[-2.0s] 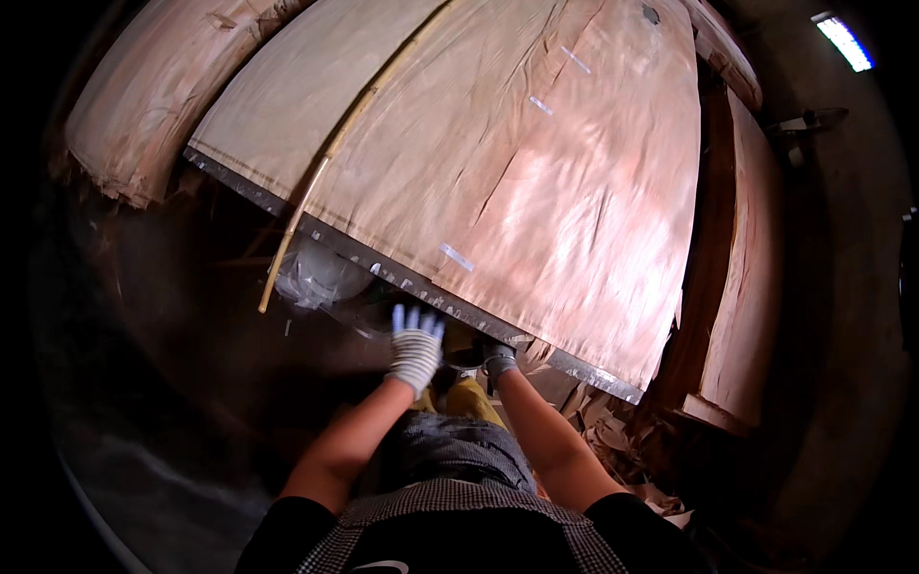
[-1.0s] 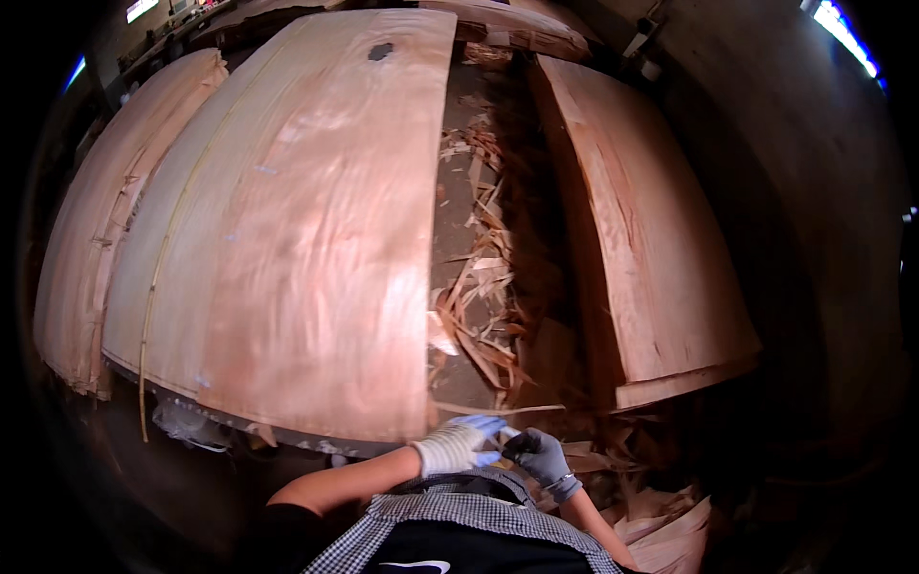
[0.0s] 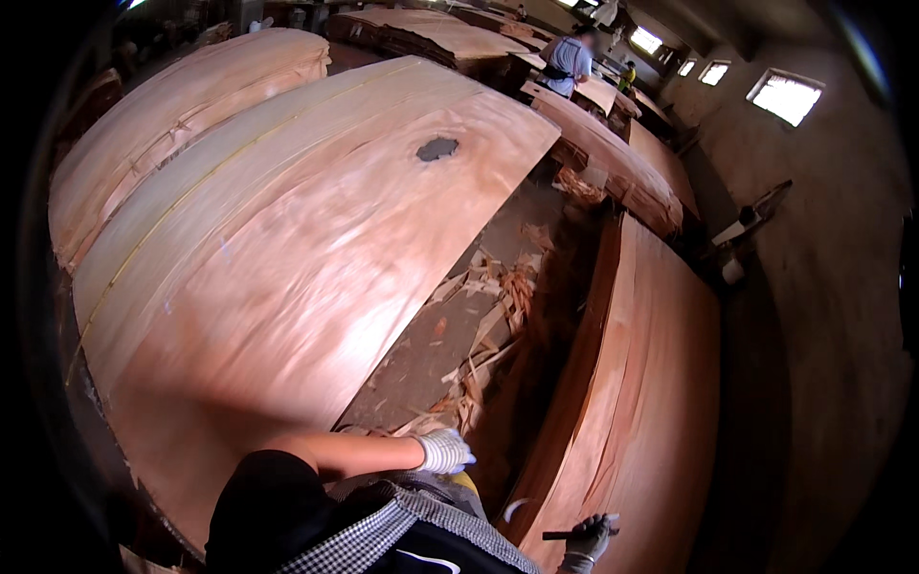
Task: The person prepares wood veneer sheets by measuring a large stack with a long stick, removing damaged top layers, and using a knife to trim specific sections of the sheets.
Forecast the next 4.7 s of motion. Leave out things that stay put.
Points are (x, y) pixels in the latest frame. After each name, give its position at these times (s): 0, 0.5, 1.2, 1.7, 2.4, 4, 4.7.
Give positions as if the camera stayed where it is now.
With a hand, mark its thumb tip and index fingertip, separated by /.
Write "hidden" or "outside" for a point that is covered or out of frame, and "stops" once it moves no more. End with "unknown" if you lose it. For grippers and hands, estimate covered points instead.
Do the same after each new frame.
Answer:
small dark-handled knife: (572, 534) (567, 282) (442, 198) (352, 169) (379, 154) (433, 121) (441, 119)
white paper tape strip: (514, 508) (578, 317) (450, 228) (382, 184) (391, 179) (446, 141) (450, 131)
left hand: (460, 467)/(465, 461) (420, 282)/(411, 264) (342, 194)/(335, 190) (328, 182)/(311, 172) (345, 172)/(340, 165) (429, 125)/(427, 120) (431, 122)/(429, 118)
right hand: (603, 518)/(602, 518) (565, 281)/(564, 285) (439, 196)/(436, 198) (348, 170)/(352, 175) (373, 154)/(374, 157) (431, 122)/(432, 127) (437, 119)/(440, 122)

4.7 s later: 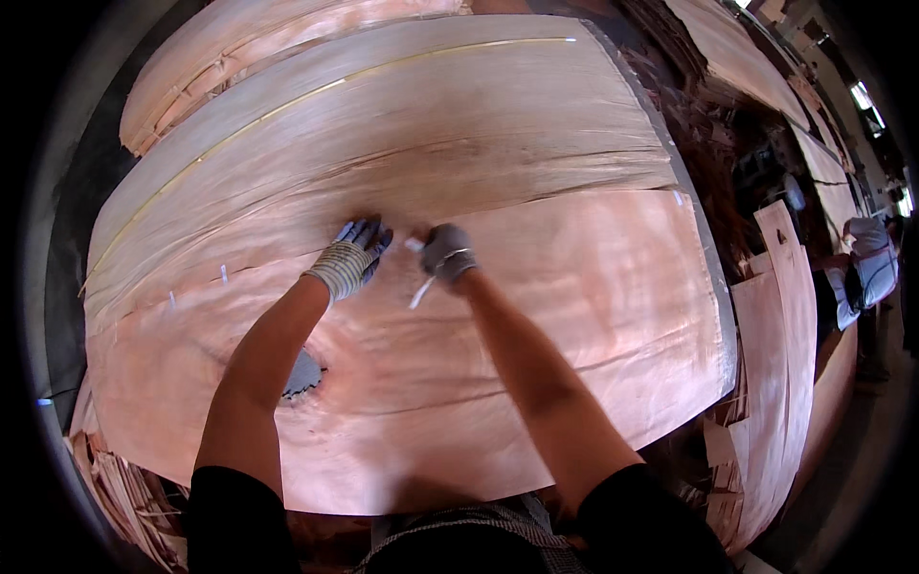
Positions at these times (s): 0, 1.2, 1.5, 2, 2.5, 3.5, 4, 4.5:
small dark-handled knife: (428, 241) (475, 492) (319, 568) (243, 539) (148, 458) hidden hidden hidden
long tan veneer scrap: hidden hidden hidden (254, 527) (254, 527) (236, 522) (204, 548) (173, 556)
white paper tape strip: (422, 288) hidden hidden outside outside (271, 549) outside outside
left hand: (368, 260)/(378, 239) (299, 494)/(284, 492) (290, 493)/(287, 485) (272, 554)/(277, 552) (263, 568)/(269, 566) (255, 535)/(258, 530) (226, 566)/(228, 557) (180, 548)/(179, 543)
right hand: (411, 242)/(425, 248) (464, 488)/(467, 488) (290, 560)/(295, 556) (238, 538)/(240, 535) (151, 462)/(155, 461) (125, 402)/(124, 388) (147, 434)/(147, 425) (166, 531)/(158, 522)

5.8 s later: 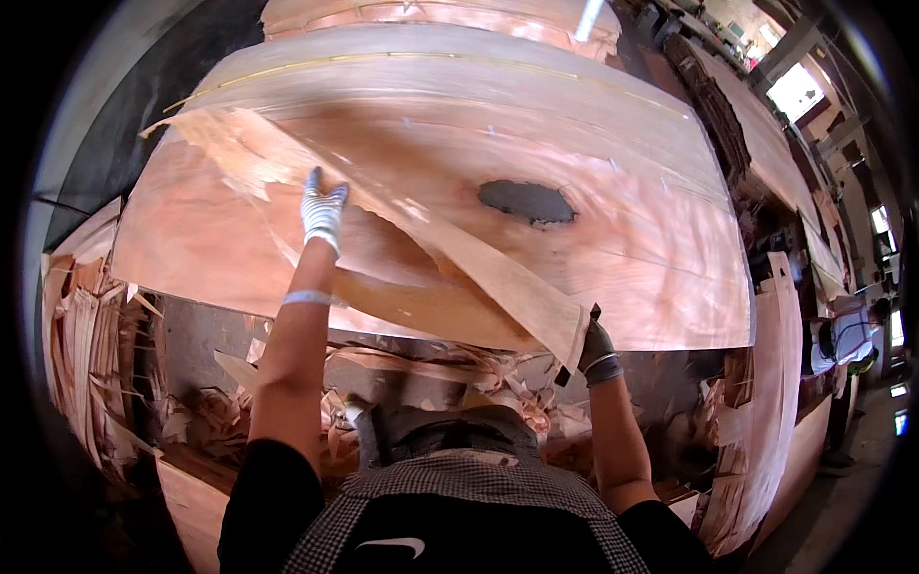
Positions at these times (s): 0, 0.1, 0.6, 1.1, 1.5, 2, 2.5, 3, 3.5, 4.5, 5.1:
small dark-handled knife: (579, 346) (598, 349) (623, 291) (615, 276) (635, 251) (569, 229) (513, 214) (516, 217) (512, 218) (526, 211) (478, 203)
long tan veneer scrap: (395, 230) (427, 223) (478, 218) (484, 201) (502, 197) (478, 188) stops
white paper tape strip: (309, 297) (354, 278) (361, 296) (391, 285) (499, 312) (419, 269) (418, 269) (423, 273) stops
left hand: (346, 186)/(330, 170) (383, 194)/(368, 179) (395, 216)/(390, 201) (420, 196)/(406, 179) (556, 254)/(554, 229) (444, 190)/(442, 172) (440, 187)/(438, 170) (437, 192)/(436, 172) (439, 192)/(435, 176) (452, 190)/(441, 170) (448, 188)/(446, 168)
right hand: (586, 313)/(569, 311) (599, 318)/(587, 318) (625, 269)/(623, 266) (603, 251)/(604, 259) (627, 247)/(627, 251) (569, 231)/(571, 230) (515, 216)/(514, 210) (516, 221)/(514, 216) (510, 217)/(508, 211) (525, 214)/(526, 212) (487, 212)/(480, 202)

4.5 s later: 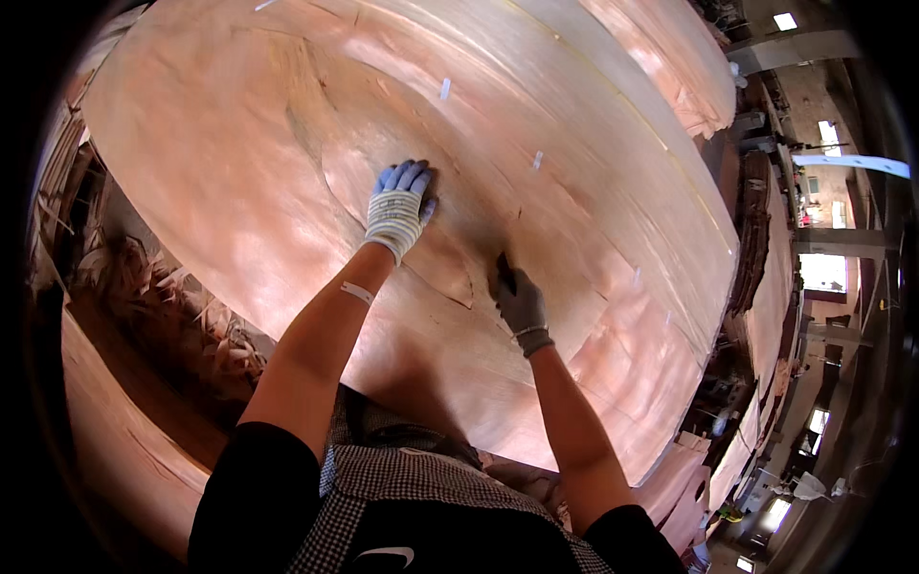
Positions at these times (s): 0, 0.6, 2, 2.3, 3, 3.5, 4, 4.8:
small dark-handled knife: (504, 271) (455, 228) (446, 190) (532, 252) (610, 327) (543, 395) (538, 315) (531, 310)
long tan veneer scrap: (438, 215) (438, 215) (438, 215) (438, 215) (512, 267) (474, 243) (341, 193) (368, 202)
white paper tape strip: (358, 291) (351, 295) (433, 369) (429, 366) (428, 356) (430, 356) (322, 404) (298, 421)
left hand: (432, 200)/(432, 169) (429, 195)/(441, 169) (510, 289)/(516, 262) (507, 290)/(515, 262) (506, 280)/(519, 255) (511, 286)/(519, 255) (422, 335)/(436, 302) (380, 305)/(380, 277)
right hand: (500, 276)/(503, 270) (459, 246)/(458, 227) (464, 205)/(465, 196) (535, 260)/(537, 247) (600, 335)/(610, 328) (558, 380)/(554, 368) (543, 318)/(544, 314) (538, 322)/(539, 315)

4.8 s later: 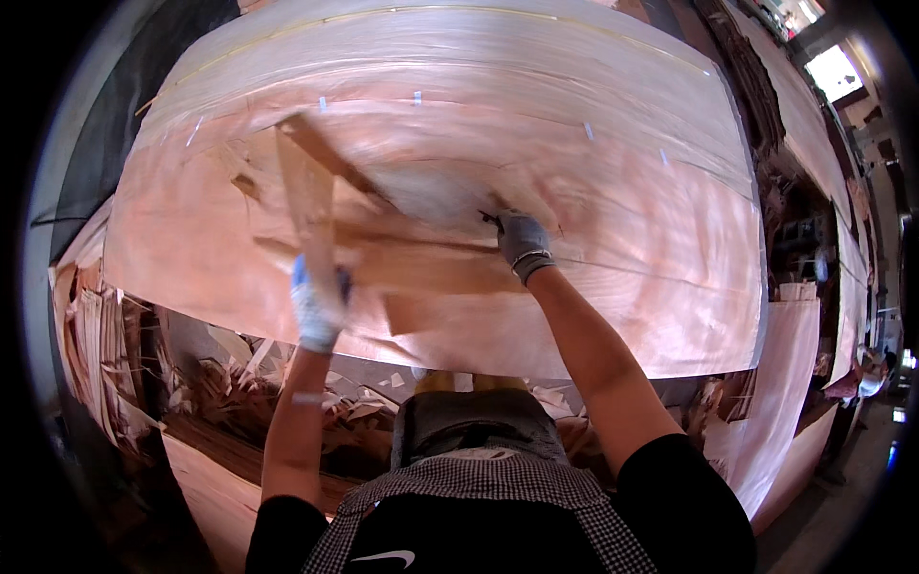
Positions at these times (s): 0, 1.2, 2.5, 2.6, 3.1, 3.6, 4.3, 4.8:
small dark-handled knife: (491, 220) (346, 274) (405, 264) (413, 260) (396, 200) (413, 210) outside (581, 281)
long tan veneer scrap: (319, 215) (257, 218) stops
white paper tape strip: (309, 397) (318, 273) hidden hidden (362, 171) (365, 191) (359, 183) (359, 183)
white paper tape strip: hidden hidden outside outside outside outside outside (563, 289)
left hand: (339, 277)/(327, 255) (430, 203)/(431, 194) (327, 170)/(335, 158) (326, 176)/(330, 164) (342, 183)/(341, 160) (364, 181)/(370, 164) unknown
right hand: (505, 227)/(505, 221) (342, 287)/(342, 275) (394, 219)/(396, 201) (396, 218)/(399, 203) (372, 169)/(375, 179) (405, 208)/(411, 214) unknown

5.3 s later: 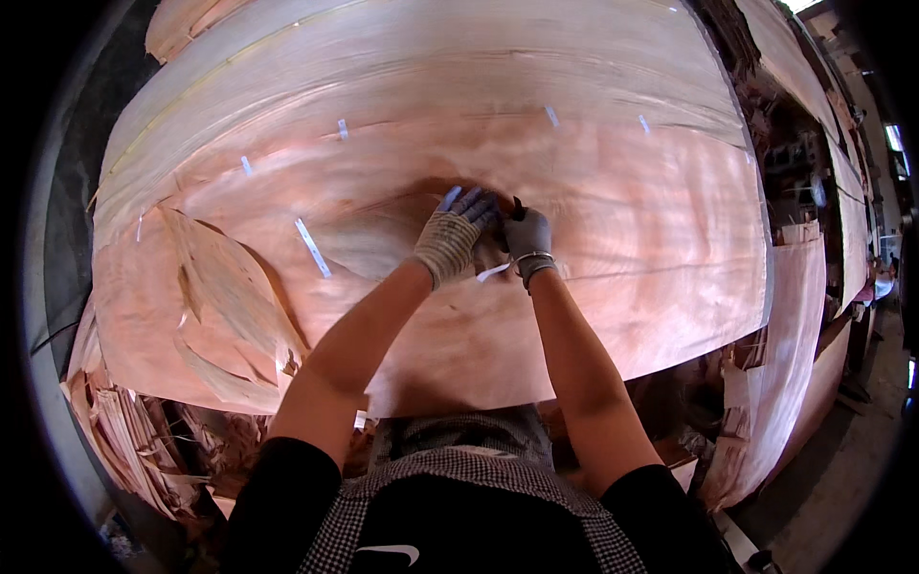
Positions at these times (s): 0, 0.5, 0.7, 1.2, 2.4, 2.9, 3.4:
small dark-handled knife: (517, 215) (544, 300) (533, 290) (479, 293) (520, 365) (354, 361) (258, 460)
long tan veneer scrap: (230, 298) (230, 298) (230, 298) (230, 298) (237, 326) (331, 464) (310, 487)
white paper tape strip: (492, 270) (517, 267) (523, 281) hidden hidden hidden hidden
left hand: (479, 235)/(493, 208) (492, 268)/(503, 242) (504, 292)/(515, 274) (445, 316)/(453, 287) (249, 372)/(237, 364) (350, 492)/(343, 488) (325, 510)/(326, 508)
right hand: (500, 213)/(502, 225) (524, 280)/(524, 285) (535, 285)/(539, 286) (463, 291)/(465, 296) (501, 370)/(513, 377) (348, 369)/(355, 366) (258, 465)/(261, 458)

